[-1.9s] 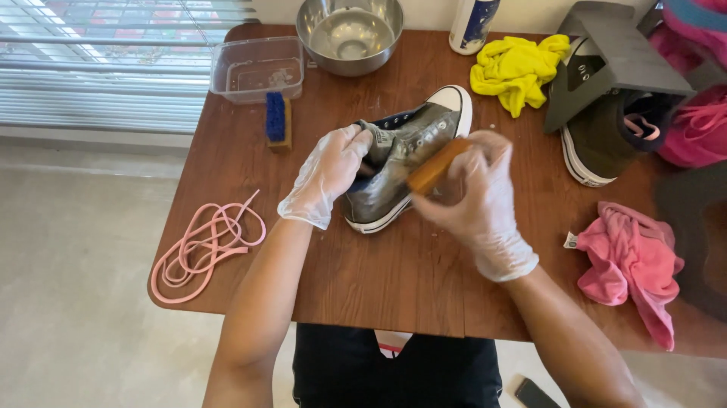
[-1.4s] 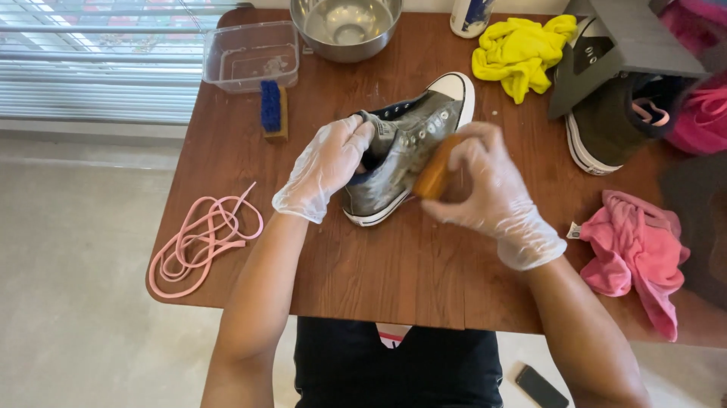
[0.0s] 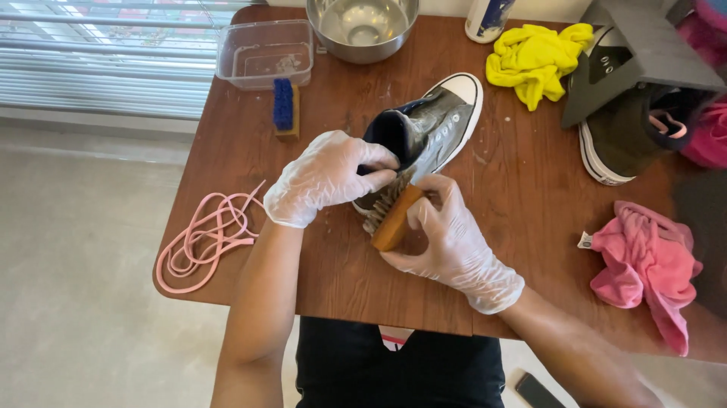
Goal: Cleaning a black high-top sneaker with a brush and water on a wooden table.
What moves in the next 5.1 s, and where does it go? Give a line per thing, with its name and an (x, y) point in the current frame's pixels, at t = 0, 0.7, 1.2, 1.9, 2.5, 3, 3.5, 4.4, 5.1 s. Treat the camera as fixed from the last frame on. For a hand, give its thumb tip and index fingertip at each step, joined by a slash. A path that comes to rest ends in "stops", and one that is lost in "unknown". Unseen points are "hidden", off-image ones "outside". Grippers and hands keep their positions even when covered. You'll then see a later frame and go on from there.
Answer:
black high-top sneaker without laces: (423, 138) (417, 138) (418, 140) (427, 141) (428, 144) (425, 147) (426, 150) (426, 169) (425, 169)
wooden brush with brown bristles: (393, 214) (422, 188) (401, 226) (435, 230) (434, 227) (451, 224) (453, 208) (513, 155) (476, 175)
left hand: (394, 174)/(401, 168) (393, 139)/(406, 141) (381, 159)/(408, 146) (403, 185)/(434, 169) (398, 189)/(436, 174) (398, 190)/(428, 188) (397, 195)/(430, 189) (379, 194)/(406, 196) (383, 198)/(408, 194)
right hand: (385, 254)/(417, 227) (398, 230)/(450, 202) (384, 264)/(425, 232) (413, 269)/(460, 242) (412, 259)/(460, 235) (433, 258)/(473, 234) (425, 242)/(470, 226) (485, 180)/(517, 148) (456, 205)/(478, 162)

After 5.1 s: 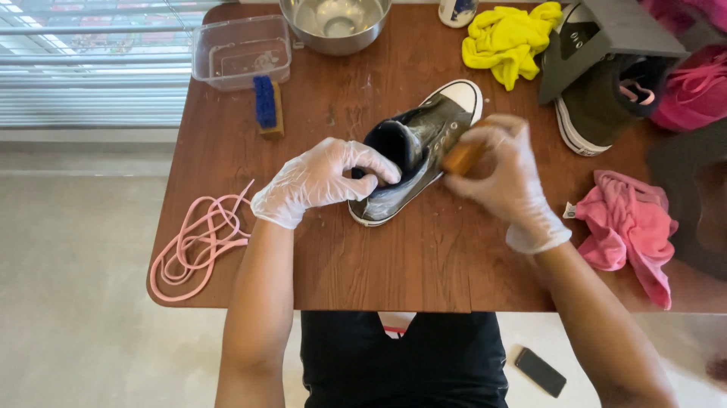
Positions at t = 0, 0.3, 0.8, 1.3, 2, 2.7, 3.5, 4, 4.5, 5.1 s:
black high-top sneaker without laces: (416, 150) (416, 149) (417, 147) (416, 150) (414, 149) (412, 152) (416, 151) (424, 160) (429, 167) (428, 166)
wooden brush with brown bristles: (463, 154) (477, 142) (450, 170) (450, 165) (441, 171) (453, 153) (392, 240) (445, 242) (442, 260) (461, 250)
left hand: (376, 182)/(401, 176) (377, 180)/(399, 174) (388, 189)/(400, 176) (391, 200)/(398, 180) (387, 198)/(396, 178) (393, 176)/(394, 175) (382, 147)/(406, 166) (385, 165)/(423, 186) (400, 207)/(440, 211) (401, 249)/(436, 214)
right hand: (446, 186)/(465, 141) (455, 169)/(484, 126) (433, 204)/(453, 149) (440, 200)/(463, 153) (437, 214)/(453, 154) (434, 182)/(469, 140) (371, 279)/(401, 234) (420, 274)/(459, 238) (444, 281)/(483, 242) (437, 280)/(463, 230)

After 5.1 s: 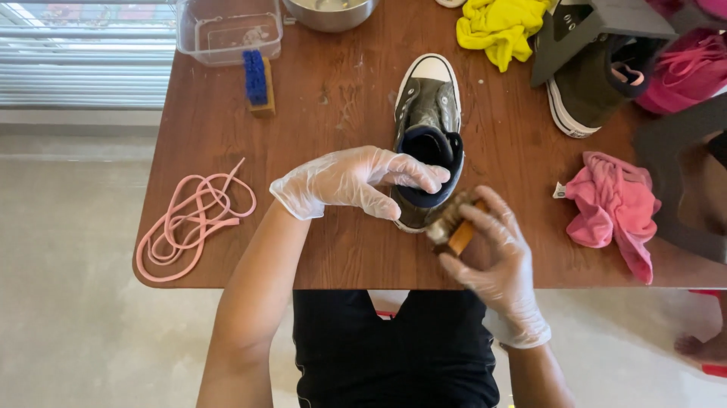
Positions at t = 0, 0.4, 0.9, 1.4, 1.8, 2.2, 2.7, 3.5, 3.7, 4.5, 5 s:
black high-top sneaker without laces: (427, 138) (429, 138) (426, 143) (428, 141) (438, 141) (447, 154) (453, 145) (439, 129) (437, 127) (431, 117) (431, 112)
wooden brush with brown bristles: (457, 226) (451, 222) (491, 192) (464, 204) (538, 225) (581, 227) (571, 206) (518, 121) (469, 151) (433, 157) (402, 180)
left hand: (400, 222)/(434, 188) (397, 231)/(433, 189) (407, 212)/(427, 190) (406, 207)/(428, 186) (444, 214)/(473, 198) (447, 188)/(429, 172) (430, 191)/(472, 119) (408, 177)/(414, 108) (410, 165)/(419, 116) (427, 129)/(424, 134) (420, 119)/(424, 122)
right hand: (433, 256)/(460, 206) (430, 270)/(493, 178) (472, 243)/(539, 155) (436, 248)/(493, 166) (535, 269)/(590, 191) (587, 272)/(633, 204) (551, 237)/(604, 197) (481, 152)/(540, 130) (448, 186)/(498, 158) (410, 195)/(456, 169) (394, 220)/(427, 193)

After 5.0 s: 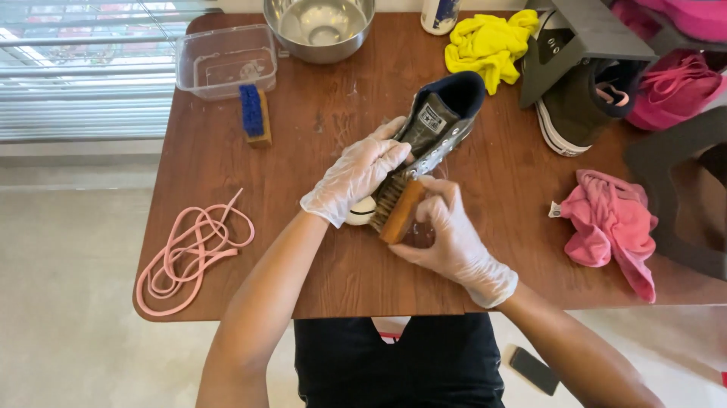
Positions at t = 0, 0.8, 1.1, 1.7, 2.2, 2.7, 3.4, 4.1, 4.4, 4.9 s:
black high-top sneaker without laces: (423, 143) (418, 145) (416, 146) (422, 145) (415, 142) (408, 145) (394, 150) (389, 145) (369, 151) (385, 145)
wooden brush with brown bristles: (398, 209) (424, 182) (492, 124) (422, 182) (440, 166) (421, 189) (441, 143) (419, 156) (391, 44) (222, 57)
left hand: (412, 150)/(417, 151) (402, 137)/(420, 146) (406, 138)/(408, 120) (411, 138)/(418, 124) (409, 175)/(407, 153) (404, 179)/(392, 158) (443, 120)/(441, 111) (432, 111)/(437, 102) (414, 116)/(415, 98) (385, 139)/(401, 113)
right hand: (391, 248)/(423, 221) (403, 223)/(445, 196) (462, 152)/(515, 148) (404, 222)/(447, 197) (427, 204)/(468, 174) (419, 229)/(450, 195) (428, 182)/(470, 156) (405, 190)/(446, 172) (386, 75)/(426, 49) (216, 72)/(236, 44)

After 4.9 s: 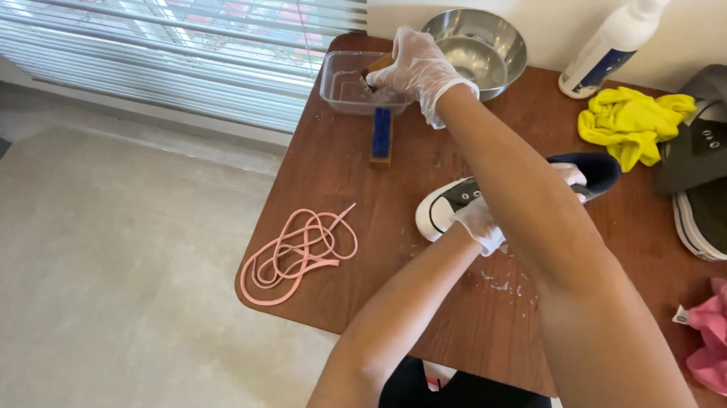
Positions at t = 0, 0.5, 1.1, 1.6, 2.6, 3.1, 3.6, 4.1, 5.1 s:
black high-top sneaker without laces: (500, 195) (545, 196) (551, 197) (514, 203) (590, 224) (582, 223) (584, 217) stops
wooden brush with brown bristles: (378, 71) (390, 78) (392, 72) (461, 21) (683, 226) (669, 238) (612, 246) (587, 244) (677, 213)
left hand: (503, 189)/(529, 169) (464, 184)/(479, 167) (521, 186)/(530, 171) (551, 190)/(555, 179) (668, 225)/(660, 203) (651, 207)/(643, 202) (648, 200)/(638, 187) (652, 200)/(638, 193) (652, 192)/(643, 186)
right hand: (368, 84)/(395, 63) (383, 95)/(404, 74) (383, 86)/(406, 69) outside (699, 258)/(725, 221) (622, 274)/(700, 234) (574, 280)/(636, 245) (557, 279)/(606, 238) (624, 239)/(699, 237)

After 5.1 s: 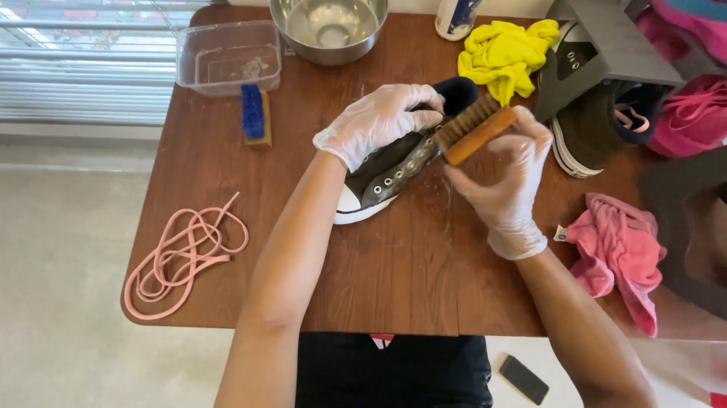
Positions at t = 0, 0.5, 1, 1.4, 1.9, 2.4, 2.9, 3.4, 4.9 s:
wooden brush with brown bristles: (475, 130) (467, 137) (441, 150) (455, 139) (453, 139) (419, 175) (389, 197) (395, 196) (490, 131)
left hand: (443, 115)/(445, 112) (441, 109)/(447, 109) (444, 109)/(439, 115) (432, 113)/(446, 110) (430, 125)/(446, 107) (432, 121)/(445, 105) (430, 118)/(443, 99) (428, 115)/(438, 99) (433, 137)/(446, 106)
right hand: (443, 167)/(496, 148) (435, 172)/(482, 157) (419, 186)/(455, 166) (433, 171)/(472, 164) (429, 171)/(476, 168) (394, 210)/(444, 189) (375, 233)/(415, 210) (376, 236)/(417, 205) (449, 165)/(507, 160)

